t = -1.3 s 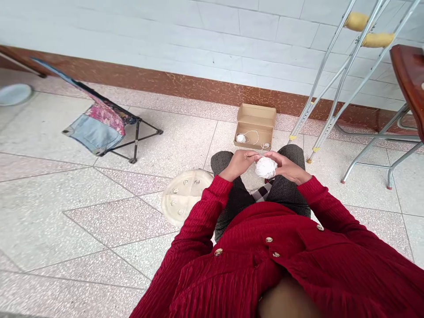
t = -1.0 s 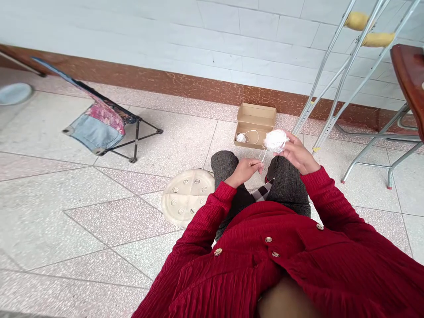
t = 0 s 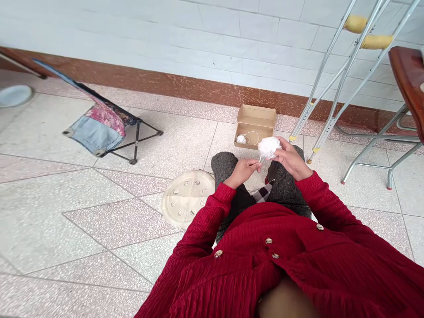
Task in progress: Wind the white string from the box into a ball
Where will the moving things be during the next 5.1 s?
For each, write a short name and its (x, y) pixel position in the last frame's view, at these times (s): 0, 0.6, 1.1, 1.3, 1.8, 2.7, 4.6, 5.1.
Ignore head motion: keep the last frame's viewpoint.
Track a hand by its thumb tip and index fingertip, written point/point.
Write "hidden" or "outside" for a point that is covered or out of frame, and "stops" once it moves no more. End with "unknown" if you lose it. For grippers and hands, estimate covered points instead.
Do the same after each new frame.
large white string ball: (269, 148) (262, 164) (275, 143) (264, 164) (269, 153) (263, 166) (272, 148) (262, 168)
left hand: (262, 163)/(260, 172) (260, 153)/(259, 158) (264, 166)/(261, 174) (261, 160)/(260, 165) unknown
right hand: (269, 151)/(270, 140) (266, 170)/(261, 157) (270, 150)/(276, 139) (264, 171)/(264, 159) (272, 159)/(269, 144) (264, 175)/(262, 160) (269, 153)/(277, 143) (264, 175)/(264, 162)

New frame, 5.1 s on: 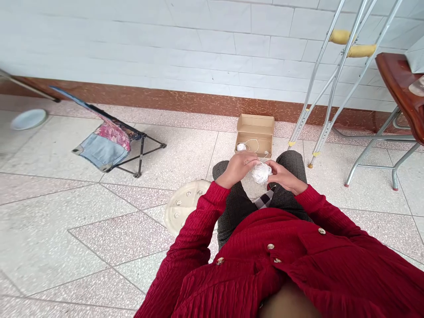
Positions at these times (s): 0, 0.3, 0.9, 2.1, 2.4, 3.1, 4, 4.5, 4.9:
large white string ball: (262, 174) (265, 163) (263, 173) (267, 168) (265, 174) (273, 156) (276, 148) (262, 177) (261, 173)
right hand: (263, 181)/(263, 168) (267, 170)/(263, 151) (263, 180)/(261, 166) (267, 177)/(264, 163) (269, 182)/(263, 166) (270, 163)/(273, 150) (273, 153)/(278, 142) (263, 184)/(262, 170) (265, 180)/(263, 166)

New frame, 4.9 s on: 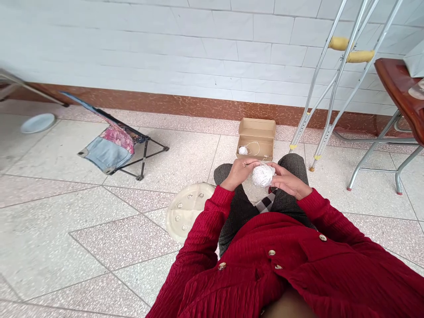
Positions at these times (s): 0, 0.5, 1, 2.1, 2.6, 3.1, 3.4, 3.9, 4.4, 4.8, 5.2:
large white string ball: (263, 175) (275, 152) (277, 157) (271, 154) (276, 154) (265, 166) (258, 178) (271, 156) (265, 179) (269, 167) (272, 158)
left hand: (260, 163)/(260, 169) (268, 176)/(265, 185) (271, 179)/(268, 187) (268, 171)/(266, 181) (266, 181)/(260, 190) (260, 162)/(259, 167) (261, 164)/(259, 170) (267, 177)/(265, 185) (261, 170)/(260, 174) (262, 169)/(262, 177) (264, 172)/(264, 178)
right hand: (267, 182)/(265, 168) (272, 159)/(276, 147) (279, 157)/(282, 154) (272, 162)/(274, 148) (278, 152)/(278, 151) (263, 172)/(264, 162) (263, 181)/(260, 171) (271, 160)/(275, 152) (266, 184)/(266, 170) (273, 172)/(268, 153) (269, 165)/(271, 152)

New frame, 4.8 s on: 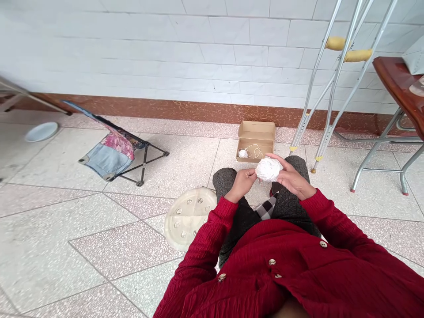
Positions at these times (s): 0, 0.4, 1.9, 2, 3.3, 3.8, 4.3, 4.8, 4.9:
large white string ball: (268, 170) (271, 161) (267, 177) (270, 162) (274, 158) (263, 185) (274, 156) (269, 181) (270, 174)
left hand: (262, 172)/(262, 180) (264, 175)/(263, 181) (260, 172)/(261, 177) (263, 175)/(262, 185) (266, 183)/(264, 192) (260, 172)/(260, 175) (264, 181)/(262, 190) (261, 172)/(261, 179) (262, 173)/(261, 182)
right hand: (272, 175)/(267, 156) (268, 168)/(270, 154) (274, 184)/(267, 167) (275, 168)/(271, 154) (270, 164)/(275, 151) (268, 192)/(261, 177) (271, 164)/(277, 150) (275, 186)/(266, 171) (276, 178)/(269, 164)

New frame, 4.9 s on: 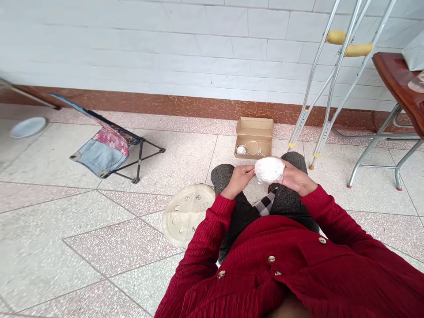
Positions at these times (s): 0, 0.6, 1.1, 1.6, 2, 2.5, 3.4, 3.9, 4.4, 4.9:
large white string ball: (269, 170) (284, 140) (263, 184) (269, 165) (270, 171) (268, 185) (270, 156) (262, 184) (271, 160) (265, 183)
left hand: (261, 169)/(260, 178) (266, 179)/(264, 189) (259, 172)/(259, 177) (265, 177)/(264, 187) (262, 180)/(260, 187) (258, 176)/(259, 178) (261, 183)/(259, 192) (259, 173)/(260, 178) (263, 182)/(261, 191) (259, 175)/(259, 181)
right hand: (276, 174)/(268, 160) (281, 144)/(287, 134) (268, 188)/(261, 176) (273, 171)/(269, 159) (269, 178)/(271, 164) (276, 191)/(263, 175) (269, 162)/(272, 149) (264, 191)/(259, 177) (273, 164)/(274, 153) (264, 188)/(263, 174)

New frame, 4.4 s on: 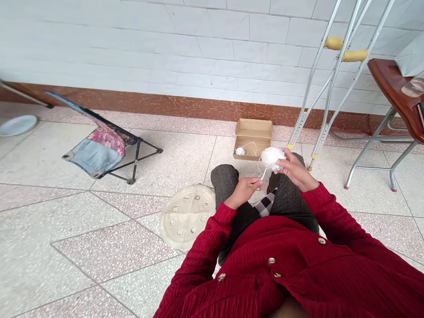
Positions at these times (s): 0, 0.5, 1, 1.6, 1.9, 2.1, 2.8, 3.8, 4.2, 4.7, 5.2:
large white string ball: (273, 159) (266, 183) (270, 169) (265, 175) (266, 183) (266, 175) (258, 135) (209, 231) outside (282, 202) (269, 129)
left hand: (264, 182)/(262, 191) (260, 174)/(260, 181) (262, 174)/(260, 184) (263, 178)/(261, 183) (262, 171)/(262, 174) (255, 162)/(257, 164) (254, 167)/(254, 175) (170, 297)/(187, 285) unknown
right hand: (275, 163)/(276, 153) (265, 187)/(263, 174) (277, 172)/(268, 162) (264, 179)/(262, 167) (272, 185)/(260, 173) (278, 178)/(261, 161) (253, 159)/(262, 123) (230, 240)/(174, 228) outside (329, 223)/(254, 155) (280, 132)/(266, 120)

